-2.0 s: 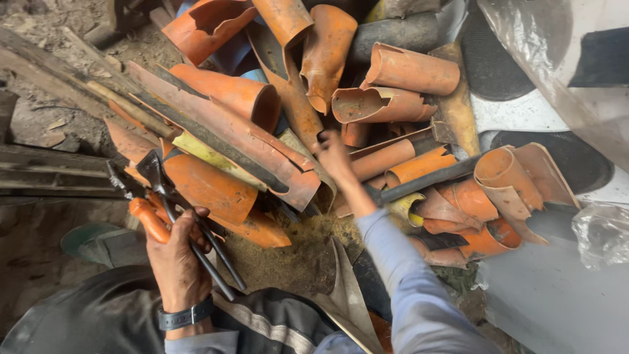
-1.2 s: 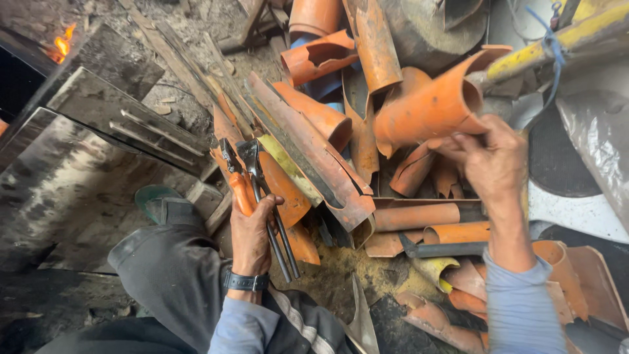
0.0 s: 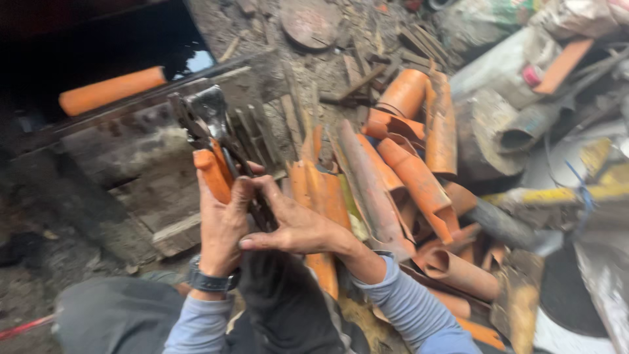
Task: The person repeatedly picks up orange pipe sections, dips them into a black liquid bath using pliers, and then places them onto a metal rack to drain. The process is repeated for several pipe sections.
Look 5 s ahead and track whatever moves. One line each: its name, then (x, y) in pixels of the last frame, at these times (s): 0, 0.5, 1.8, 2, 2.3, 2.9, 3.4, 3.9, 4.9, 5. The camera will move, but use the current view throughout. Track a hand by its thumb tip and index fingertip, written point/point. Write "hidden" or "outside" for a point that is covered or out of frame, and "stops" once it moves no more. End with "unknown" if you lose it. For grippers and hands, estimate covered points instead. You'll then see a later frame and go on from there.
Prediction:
orange-handled pliers: (207, 162) (60, 205) (149, 148) (145, 147) (145, 148) (142, 148) (138, 147) (137, 147) (133, 146) (132, 147)
black metal tongs: (236, 157) (123, 187) (134, 77) (135, 66) (142, 70) (134, 81) (132, 80) (136, 78) (130, 64) (131, 75)
slit orange pipe section: (112, 90) (112, 90) (141, 86) (146, 86) (151, 92) (137, 96) (141, 96) (148, 101) (142, 91) (143, 93)
left hand: (248, 176)/(237, 153) (90, 217)/(88, 209) (158, 156)/(162, 153) (153, 154)/(157, 150) (153, 154)/(157, 151) (152, 154)/(157, 151) (147, 154)/(152, 152) (145, 153)/(152, 151) (142, 152)/(148, 151) (140, 152)/(145, 150)
right hand: (249, 245)/(247, 180) (132, 213)/(125, 205) (150, 74)/(156, 74) (149, 65)/(152, 63) (156, 67)/(161, 67) (156, 79)/(139, 76) (149, 72)/(150, 71) (146, 79)/(157, 79) (144, 68)/(146, 66) (143, 75)/(147, 69)

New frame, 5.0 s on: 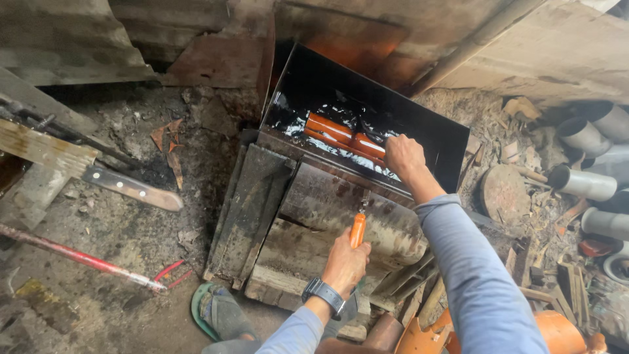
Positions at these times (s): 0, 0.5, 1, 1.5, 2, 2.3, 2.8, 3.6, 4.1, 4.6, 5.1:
orange-handled pliers: (358, 226) (359, 224) (358, 226) (356, 226) (366, 221) (352, 226) (353, 223) (359, 224) (360, 223) (348, 218) (338, 215)
black metal tongs: (378, 145) (380, 153) (373, 160) (372, 156) (388, 158) (371, 160) (395, 141) (409, 154) (378, 147) (380, 151) (370, 151)
slit orange pipe section: (345, 138) (347, 142) (343, 146) (341, 145) (350, 135) (334, 137) (347, 130) (346, 128) (339, 127) (337, 125) (346, 131)
left hand: (368, 243)/(364, 235) (367, 242)/(362, 233) (367, 243)/(363, 234) (365, 243)/(363, 239) (368, 236)/(362, 228) (361, 244)/(359, 239) (364, 241)/(361, 235) (370, 240)/(367, 235) (370, 241)/(366, 231) (360, 234)/(358, 229) (352, 231)/(351, 228)
right hand: (390, 155)/(395, 152) (397, 164)/(399, 163) (390, 171)/(394, 170) (382, 164)/(384, 163) (398, 165)/(399, 163) (385, 166)/(387, 167) (411, 157)/(411, 154) (431, 173)/(431, 173) (391, 160)/(392, 163) (392, 159)/(393, 160) (385, 167)/(385, 170)

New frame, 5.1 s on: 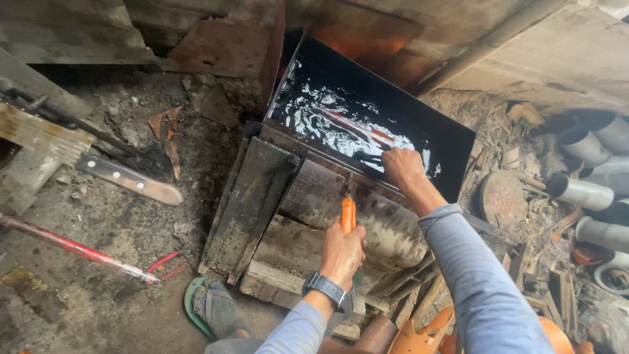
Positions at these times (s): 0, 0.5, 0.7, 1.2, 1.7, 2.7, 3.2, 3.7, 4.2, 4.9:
orange-handled pliers: (348, 210) (345, 208) (344, 207) (346, 206) (344, 205) (342, 205) (340, 204) (344, 204) (345, 205) (337, 202)
black metal tongs: (379, 147) (383, 146) (379, 117) (383, 140) (399, 132) (353, 127) (393, 156) (381, 150) (378, 145) (362, 114)
slit orange pipe section: (356, 126) (350, 121) (348, 122) (349, 129) (347, 131) (341, 141) (344, 135) (343, 128) (337, 118) (346, 129)
left hand: (362, 227)/(361, 224) (358, 224)/(357, 222) (359, 223)/(358, 223) (360, 224)/(359, 222) (359, 223)/(359, 222) (356, 222)/(355, 219) (355, 220)/(355, 220) (359, 221)/(358, 220) (359, 222)/(360, 221) (353, 218)/(354, 216)
right hand: (393, 163)/(393, 167) (396, 155)/(397, 152) (394, 133)/(393, 132) (404, 152)/(405, 156) (416, 147)/(418, 147) (362, 137)/(366, 140) (416, 172)/(402, 151) (396, 161)/(395, 160) (383, 152)/(387, 152) (377, 129)/(363, 113)

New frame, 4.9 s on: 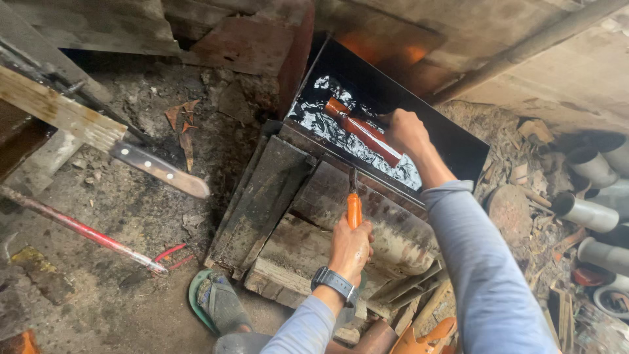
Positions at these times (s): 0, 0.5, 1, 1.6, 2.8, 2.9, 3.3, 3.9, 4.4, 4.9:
orange-handled pliers: (354, 206) (350, 203) (352, 204) (355, 204) (366, 188) (364, 187) (359, 182) (356, 176) (370, 178) (390, 186)
black metal tongs: (380, 120) (369, 128) (429, 181) (410, 172) (407, 162) (407, 163) (401, 164) (396, 165) (409, 207) (409, 237)
slit orange pipe section: (364, 133) (365, 136) (367, 139) (344, 121) (346, 119) (346, 120) (343, 121) (341, 120) (344, 127) (359, 137)
left hand: (369, 223)/(370, 221) (365, 220)/(363, 219) (367, 220)/(366, 216) (369, 220)/(368, 218) (374, 192)/(378, 188) (370, 190)/(376, 187) (363, 185)/(376, 182) (355, 181)/(373, 175) (384, 199)/(381, 202) (405, 206)/(403, 204)
right hand: (395, 136)/(381, 119) (369, 139)/(379, 133) (446, 187)/(445, 188) (436, 192)/(414, 173) (421, 179)/(411, 172) (420, 180)/(410, 172) (415, 183)/(405, 173) (410, 184)/(405, 169) (430, 255)/(418, 248) (425, 274)/(416, 259)

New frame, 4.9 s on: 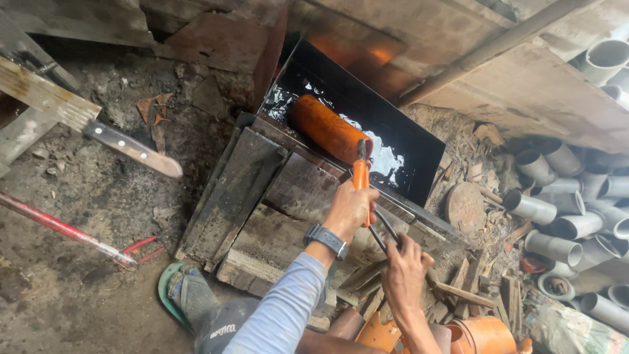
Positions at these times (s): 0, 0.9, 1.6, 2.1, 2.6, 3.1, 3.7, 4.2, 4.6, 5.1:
orange-handled pliers: (361, 175) (360, 180) (341, 173) (332, 165) (329, 168) (328, 168) (323, 166) (316, 166) (335, 179) (351, 164)
black metal tongs: (381, 226) (364, 211) (387, 157) (393, 158) (380, 152) (395, 149) (386, 153) (372, 148) (395, 165) (413, 179)
slit orange pipe section: (330, 130) (363, 143) (352, 126) (339, 130) (336, 127) (335, 123) (343, 134) (339, 132) (351, 125) (372, 135)
left hand: (374, 193)/(373, 192) (364, 193)/(362, 193) (350, 182)/(346, 178) (341, 176)/(341, 173) (337, 179)/(337, 177) (338, 180)/(336, 177) (333, 176)/(330, 173) (328, 179)/(325, 173) (340, 187)/(343, 187) (355, 172)/(356, 169)
right hand: (397, 260)/(389, 246) (373, 255)/(383, 228) (391, 175)/(385, 184) (392, 150)/(389, 159) (384, 147)/(384, 152) (399, 146)/(396, 160) (392, 153)/(391, 167) (381, 147)/(379, 161) (400, 169)/(395, 184) (420, 184)/(410, 198)

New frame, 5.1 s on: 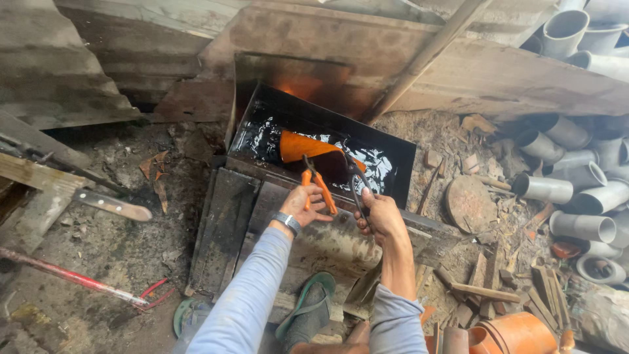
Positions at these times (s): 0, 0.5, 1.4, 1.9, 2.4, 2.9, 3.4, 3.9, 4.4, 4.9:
orange-handled pliers: (313, 181) (302, 148) (333, 132) (336, 135) (339, 132) (341, 130) (343, 131) (339, 132) (297, 145) outside
black metal tongs: (358, 185) (373, 187) (355, 183) (352, 183) (357, 180) (359, 178) (361, 181) (368, 179) (367, 166) (89, 202)
slit orange pipe section: (313, 152) (324, 142) (319, 111) (318, 112) (324, 107) (325, 105) (329, 106) (324, 115) (307, 142) outside
left hand: (317, 188)/(321, 185) (308, 166)/(306, 160) (331, 153)/(324, 140) (336, 159)/(324, 140) (336, 158)/(326, 135) (339, 157)/(328, 135) (341, 159)/(331, 134) (340, 155)/(330, 134) (318, 170)/(302, 160) outside/(11, 243)
right hand: (364, 188)/(359, 203) (383, 196)/(376, 210) (358, 191)/(351, 203) (357, 190)/(350, 202) (362, 188)/(353, 200) (364, 188)/(356, 200) (365, 188)/(356, 200) (370, 187)/(361, 199) (369, 185)/(367, 202) (118, 219)/(135, 239)

